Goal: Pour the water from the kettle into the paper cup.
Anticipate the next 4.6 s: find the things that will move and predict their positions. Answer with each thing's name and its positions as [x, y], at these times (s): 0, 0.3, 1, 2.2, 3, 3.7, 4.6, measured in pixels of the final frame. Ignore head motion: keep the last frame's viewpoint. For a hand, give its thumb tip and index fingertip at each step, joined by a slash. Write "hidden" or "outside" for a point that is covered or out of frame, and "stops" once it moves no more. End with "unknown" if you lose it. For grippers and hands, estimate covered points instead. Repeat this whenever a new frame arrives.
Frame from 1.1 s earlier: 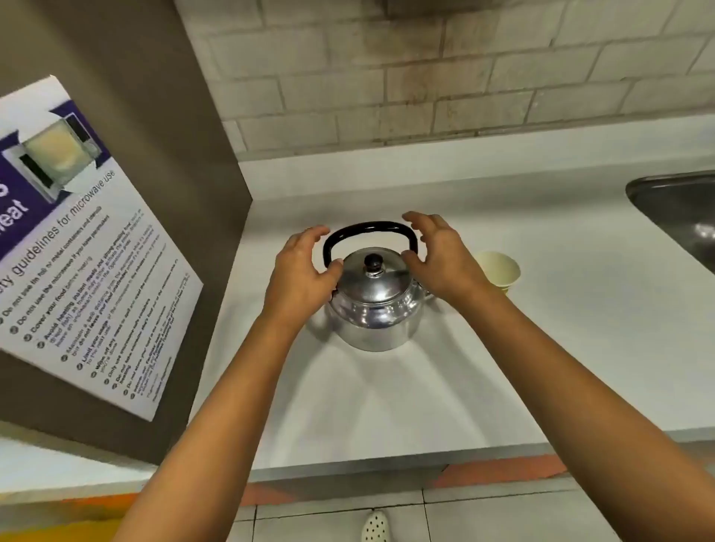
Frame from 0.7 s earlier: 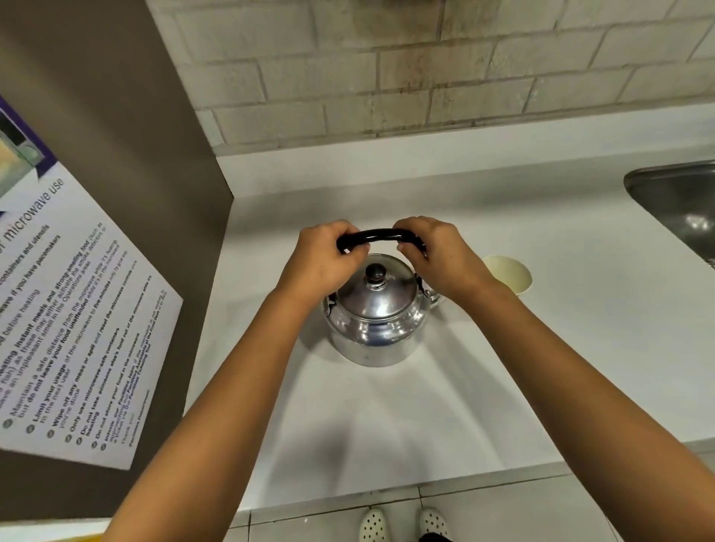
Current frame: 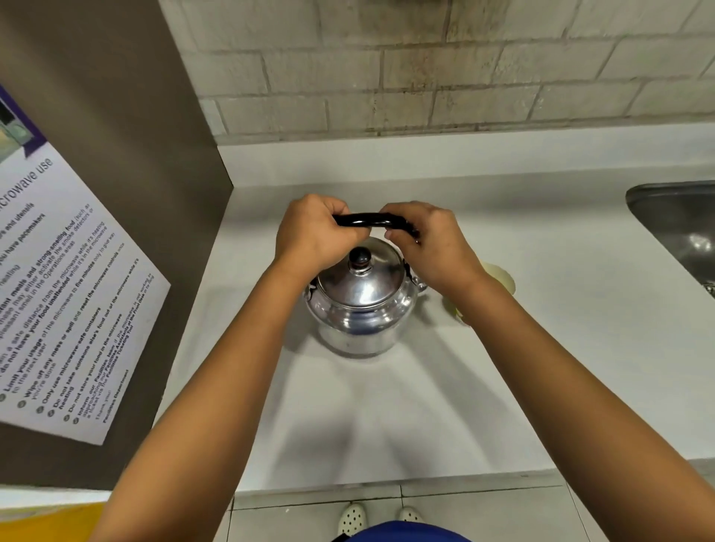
silver metal kettle with black handle: [360, 293] [361, 290] [383, 286] [407, 251] [405, 246] [402, 245] [400, 240]
left hand: [364, 227]/[356, 237] [364, 220]/[350, 231] [403, 218]/[394, 228] [454, 198]/[452, 195] [455, 192]/[452, 187] [459, 191]/[454, 187] [461, 187]/[454, 182]
right hand: [390, 230]/[377, 211] [402, 263]/[418, 216] [390, 318]/[424, 274] [403, 298]/[431, 264] [402, 294]/[428, 261] [399, 290]/[425, 261] [397, 286]/[423, 259]

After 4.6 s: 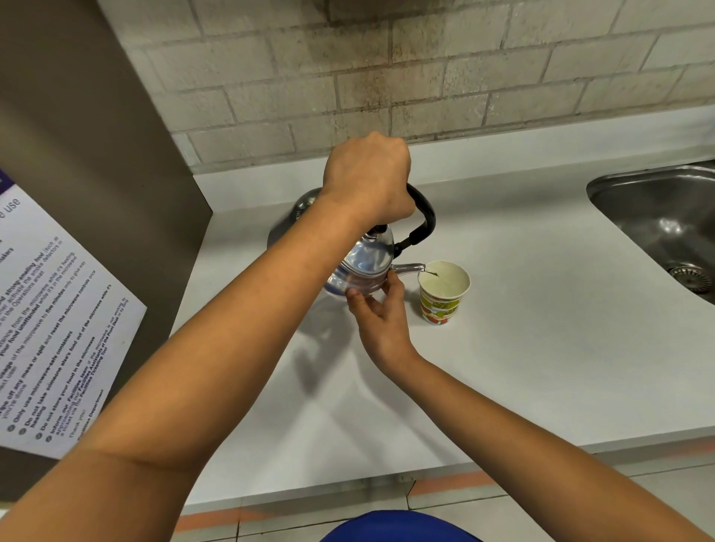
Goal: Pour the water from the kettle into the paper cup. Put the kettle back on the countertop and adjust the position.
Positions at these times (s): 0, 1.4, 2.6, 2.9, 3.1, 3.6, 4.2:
silver metal kettle with black handle: [347, 246] [342, 265] [308, 304] [302, 314] stops
left hand: [395, 192]/[390, 189] [368, 197]/[363, 199] [304, 236]/[288, 245] [300, 247]/[280, 257] [300, 252]/[282, 261] [302, 258]/[287, 266] [299, 257]/[286, 269]
right hand: [350, 289]/[376, 262] [347, 299]/[380, 269] [317, 233]/[302, 215] [314, 244]/[298, 228] [315, 248]/[300, 232] [318, 253]/[303, 239] [317, 259]/[303, 241]

